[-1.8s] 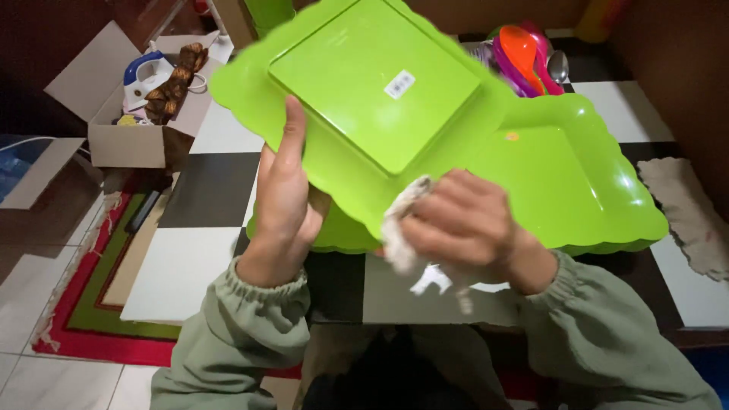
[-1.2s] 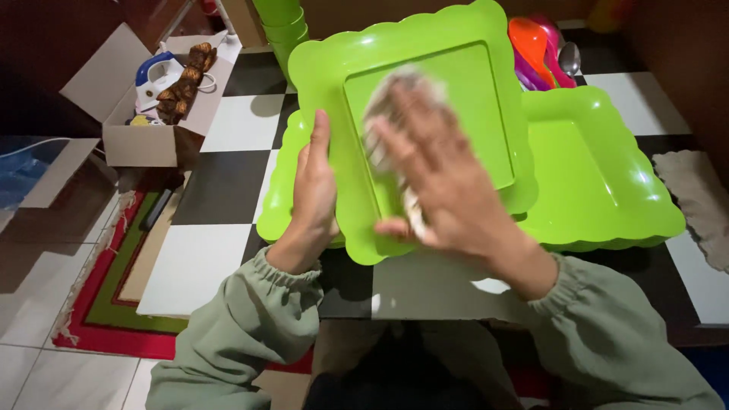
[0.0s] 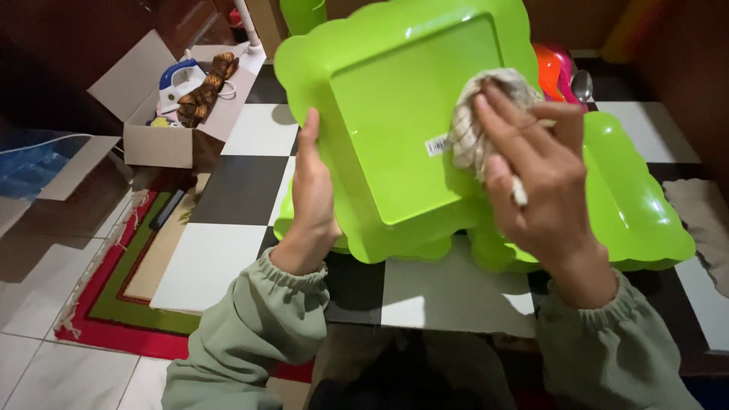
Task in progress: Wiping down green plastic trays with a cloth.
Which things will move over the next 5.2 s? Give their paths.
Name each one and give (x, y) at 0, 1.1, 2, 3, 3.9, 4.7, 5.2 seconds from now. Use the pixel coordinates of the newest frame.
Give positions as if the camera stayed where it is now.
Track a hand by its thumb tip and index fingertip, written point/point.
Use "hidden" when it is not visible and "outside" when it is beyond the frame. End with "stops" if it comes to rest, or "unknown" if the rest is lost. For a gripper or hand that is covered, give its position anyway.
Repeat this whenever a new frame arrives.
green square scalloped tray: (410, 125) (422, 123) (463, 109) (504, 104) (440, 135) (402, 118) (415, 128)
off-white wiping cloth: (487, 120) (488, 124) (489, 120) (468, 126) (522, 105) (488, 124) (460, 141)
left hand: (311, 116)/(355, 101) (308, 120)/(366, 98) (348, 132)/(405, 123) (388, 161)/(437, 151) (325, 130)/(382, 123) (297, 120)/(356, 97) (315, 126)/(371, 111)
right hand: (503, 151)/(493, 100) (477, 173)/(474, 119) (448, 179)/(450, 128) (437, 180)/(427, 136) (487, 151)/(499, 89) (457, 169)/(478, 107) (439, 179)/(458, 119)

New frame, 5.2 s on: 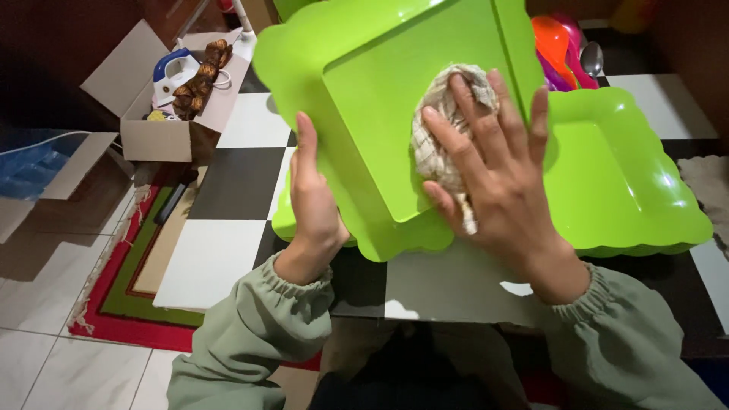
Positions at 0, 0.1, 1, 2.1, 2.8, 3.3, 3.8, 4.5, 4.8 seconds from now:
green square scalloped tray: (404, 114) (413, 120) (423, 122) (442, 135) (454, 134) (384, 96) (405, 87) (462, 90) (470, 102)
off-white wiping cloth: (453, 125) (496, 97) (411, 156) (490, 86) (493, 88) (483, 97) (426, 146) (437, 135) (461, 117)
left hand: (297, 117)/(358, 98) (303, 117)/(355, 95) (313, 120)/(358, 98) (362, 136)/(391, 121) (365, 143)/(401, 132) (277, 118)/(335, 88) (287, 121)/(339, 93) (347, 137)/(391, 125) (354, 141)/(399, 134)
right hand: (432, 167)/(450, 101) (451, 153)/(460, 94) (394, 205)/(386, 149) (456, 137)/(451, 71) (458, 139)/(443, 81) (465, 142)/(455, 94) (421, 188)/(403, 135) (409, 178)/(402, 130) (437, 160)/(434, 107)

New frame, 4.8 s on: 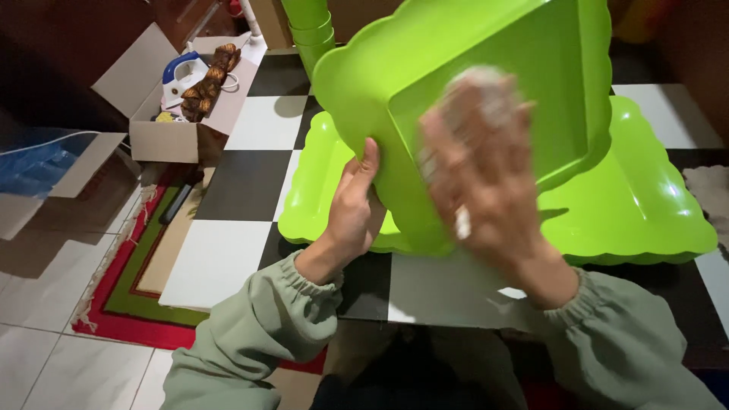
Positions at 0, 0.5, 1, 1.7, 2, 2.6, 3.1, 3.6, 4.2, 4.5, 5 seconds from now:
green square scalloped tray: (478, 105) (451, 127) (470, 143) (481, 147) (471, 144) (444, 143) (398, 91) (460, 143) (458, 168) (444, 127) (403, 91)
off-white wiping cloth: (469, 120) (496, 101) (463, 117) (363, 92) (405, 69) (502, 51) (560, 45) (442, 38) (351, 156) (352, 166) (411, 169)
left hand: (364, 141)/(408, 136) (343, 132)/(388, 123) (347, 137)/(404, 128) (342, 137)/(391, 127) (344, 148)/(392, 150) (309, 132)/(367, 107) (244, 124)/(293, 81) (317, 131)/(379, 107) (339, 132)/(387, 122) (311, 113)/(365, 134) (274, 116)/(323, 88)
right hand: (445, 162)/(444, 110) (466, 148)/(465, 88) (418, 183)/(419, 113) (379, 132)/(332, 93) (389, 89)/(395, 58) (497, 54)/(512, 43) (548, 29)/(552, 35) (471, 29)/(467, 38) (330, 248)/(343, 129) (344, 241)/(338, 179) (402, 231)/(403, 205)

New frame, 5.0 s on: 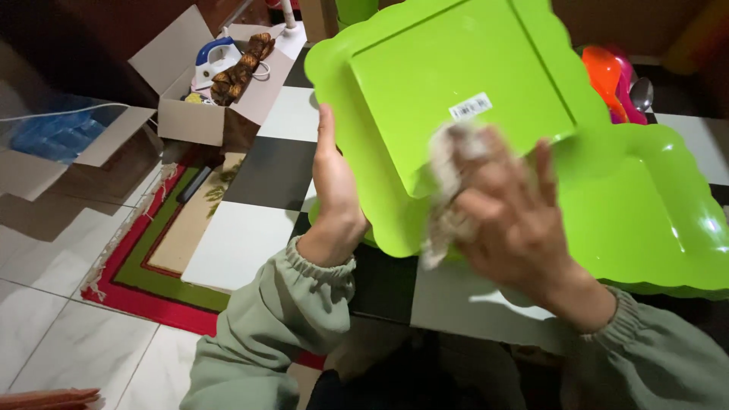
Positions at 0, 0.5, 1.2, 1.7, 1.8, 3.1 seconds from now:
green square scalloped tray: (456, 97) (466, 105) (505, 143) (521, 157) (509, 150) (484, 141)
off-white wiping cloth: (456, 177) (509, 181) (631, 129) (670, 104) (657, 81) (416, 197)
left hand: (323, 106)/(374, 84) (332, 109)/(380, 89) (364, 110)/(417, 116) (375, 113)/(424, 150) (367, 114)/(412, 164) (373, 149)/(390, 135)
right hand: (438, 237)/(443, 211) (480, 222)/(484, 187) (639, 149)/(650, 80) (692, 102)/(705, 40) (674, 73)/(668, 8) (408, 264)/(387, 218)

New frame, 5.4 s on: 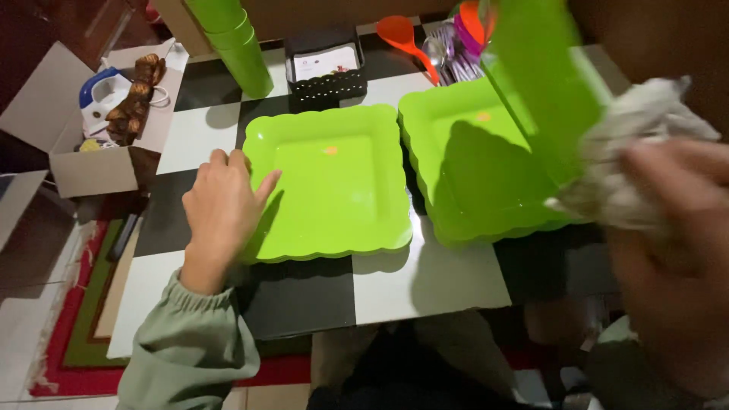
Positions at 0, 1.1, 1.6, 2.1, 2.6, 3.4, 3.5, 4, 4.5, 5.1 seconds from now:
green square scalloped tray: (541, 85) (513, 162) stops
green square scalloped tray: (325, 182) (314, 191) (339, 122) (378, 146) (384, 145) (328, 145) (332, 146) (359, 148) (370, 156) (301, 112)
off-white wiping cloth: (632, 154) (400, 143) (395, 32) (274, 66) (263, 107) (377, 38) (359, 44) (326, 51) (235, 153) (279, 196)
left hand: (279, 177)/(245, 163) (248, 186)/(212, 168) (248, 141)/(264, 129) (285, 174)/(315, 161) (310, 196)/(330, 184) (259, 185)/(292, 153) (260, 186)/(294, 152) (264, 178)/(298, 154) (199, 174)/(259, 126) (157, 160)/(204, 117)
right hand: (608, 202)/(634, 171) (416, 156)/(412, 131) (413, 59)/(411, 10) (319, 121)/(294, 81) (309, 186)/(243, 145) (377, 100)/(355, 13) (376, 101)/(342, 15) (313, 121)/(277, 52) (270, 230)/(214, 177) (277, 258)/(239, 199)

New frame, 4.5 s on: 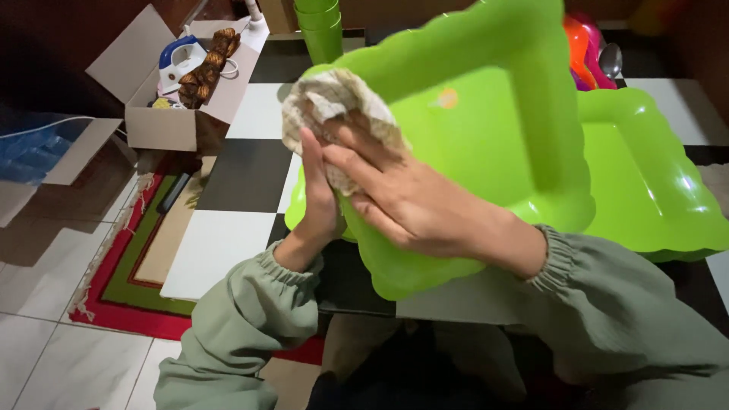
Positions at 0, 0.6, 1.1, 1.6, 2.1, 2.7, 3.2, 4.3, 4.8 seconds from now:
green square scalloped tray: (456, 148) (398, 95) (384, 76) (403, 95) (382, 92) (409, 128) (441, 121) (460, 134) (429, 141)
off-white wiping cloth: (339, 120) (365, 168) (381, 197) (394, 187) (476, 122) (501, 84) (425, 148) (456, 104) (510, 69)
left hand: (299, 134)/(355, 101) (264, 116)/(309, 84) (255, 117)/(301, 84) (270, 112)/(305, 84) (258, 101)/(303, 68) (305, 107)/(357, 86) (325, 119)/(375, 103) (362, 155)/(397, 139) (328, 145)/(390, 129)
right hand: (352, 198)/(318, 138) (349, 227)/(331, 164) (383, 239)/(362, 186) (399, 220)/(371, 191) (444, 175)/(457, 139) (496, 134)/(488, 86) (406, 211)/(388, 156) (419, 158)/(418, 96) (479, 118)/(495, 49)

